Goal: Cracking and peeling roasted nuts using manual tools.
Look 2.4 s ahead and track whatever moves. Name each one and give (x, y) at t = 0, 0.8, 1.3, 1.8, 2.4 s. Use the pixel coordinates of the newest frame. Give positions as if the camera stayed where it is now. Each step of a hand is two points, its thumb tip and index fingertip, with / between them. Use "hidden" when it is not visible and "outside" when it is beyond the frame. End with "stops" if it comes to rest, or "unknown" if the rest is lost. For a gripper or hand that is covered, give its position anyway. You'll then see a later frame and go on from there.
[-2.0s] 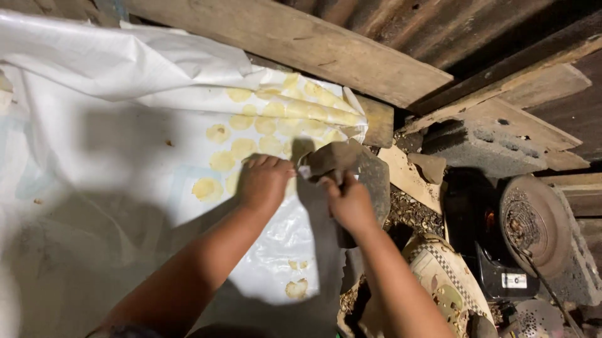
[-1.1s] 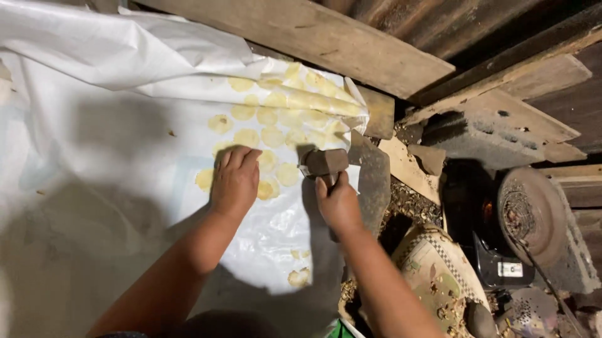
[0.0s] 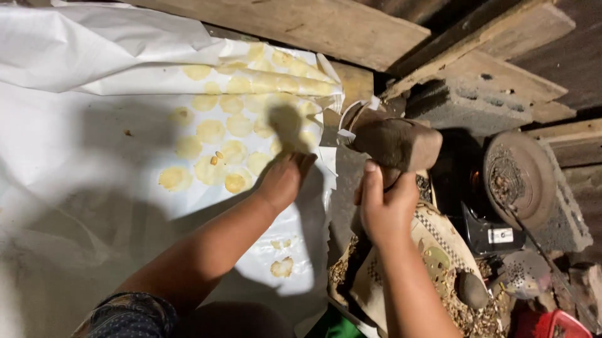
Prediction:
metal hammer with brown handle: (390, 150) (326, 168) (351, 162) (319, 178) (296, 169)
left hand: (299, 171)/(312, 157) (224, 159)/(221, 157) (278, 167)/(280, 157) (213, 177)/(213, 168) (249, 168)/(253, 158)
right hand: (360, 172)/(365, 168) (318, 181)/(335, 174) (335, 182)/(345, 179) (316, 187)/(334, 179) (295, 182)/(311, 173)

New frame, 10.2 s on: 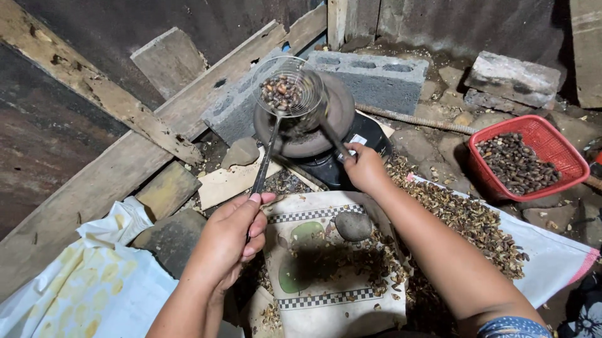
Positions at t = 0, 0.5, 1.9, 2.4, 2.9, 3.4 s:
perforated metal skimmer with wooden handle: (310, 105) (309, 107) (526, 147) stops
wire strainer with long handle: (287, 88) (289, 89) (301, 117) stops
round grey pounding stone: (353, 225) (353, 225) (357, 226) (317, 302) (320, 292) (321, 290)
left hand: (254, 199)/(275, 201) (253, 197)/(274, 201) (279, 259)/(276, 247) (325, 305)/(297, 270) (325, 302)/(315, 277) (331, 308)/(316, 278)
right hand: (345, 159)/(343, 150) (351, 160)/(346, 144) (326, 248)/(322, 230) (319, 315)/(307, 295) (366, 281)/(366, 271) (328, 245)/(318, 237)

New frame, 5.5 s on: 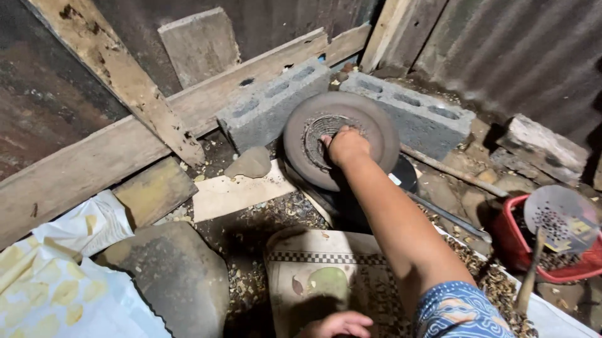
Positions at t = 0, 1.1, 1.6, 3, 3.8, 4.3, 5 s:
round grey pounding stone: hidden outside (409, 333) (348, 301) (352, 301) (353, 308) (336, 313)
left hand: outside/(364, 322) (301, 271)/(309, 271) (345, 329)/(351, 319) (334, 317)/(331, 306) (327, 317)/(324, 306) (336, 314)/(329, 304) (320, 317)/(317, 308)
right hand: (323, 137)/(343, 132) (334, 309)/(327, 293) outside/(404, 316) (349, 311)/(349, 282) (354, 312)/(355, 283) (355, 323)/(351, 291) (345, 328)/(338, 300)

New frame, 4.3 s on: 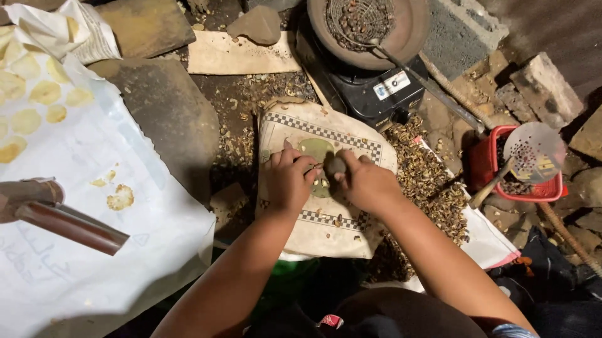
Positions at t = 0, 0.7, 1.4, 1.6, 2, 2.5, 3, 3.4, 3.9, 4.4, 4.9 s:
round grey pounding stone: (335, 166) (320, 166) (332, 159) (324, 161) (310, 163) (314, 160) (310, 155) (309, 157) (307, 162) (308, 158) (295, 155)
left hand: (317, 172)/(313, 162) (302, 171)/(302, 161) (301, 171)/(302, 161) (305, 166)/(303, 159) (299, 173)/(294, 156) (299, 169)/(297, 159) (291, 176)/(294, 166) (288, 162)/(290, 164) (285, 173)/(289, 164) (294, 175)/(282, 149) (292, 181)/(277, 152)
right hand: (334, 178)/(337, 155) (324, 179)/(323, 159) (331, 164)/(340, 145) (324, 174)/(331, 151) (317, 174)/(318, 149) (320, 172)/(321, 149) (315, 165)/(317, 140) (317, 169)/(318, 146) (311, 171)/(314, 147) (317, 176)/(314, 154) (297, 161)/(302, 138)

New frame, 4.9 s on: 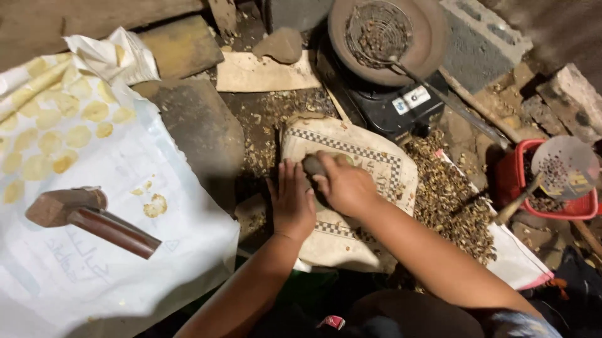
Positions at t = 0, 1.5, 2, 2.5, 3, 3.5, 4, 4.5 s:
round grey pounding stone: (314, 166) (360, 157) stops
left hand: (311, 192)/(297, 164) (313, 205)/(316, 183) (337, 247)/(335, 235) (329, 231)/(329, 240) (337, 224)/(330, 236) (354, 223)/(355, 221) (327, 236)/(326, 226) (311, 218)/(315, 220)
right hand: (316, 173)/(321, 150) (346, 212)/(345, 206) (340, 231)/(336, 241) (351, 203)/(346, 198) (376, 187)/(377, 193) (373, 198)/(370, 195) (341, 187)/(339, 184) (322, 176)/(325, 171)

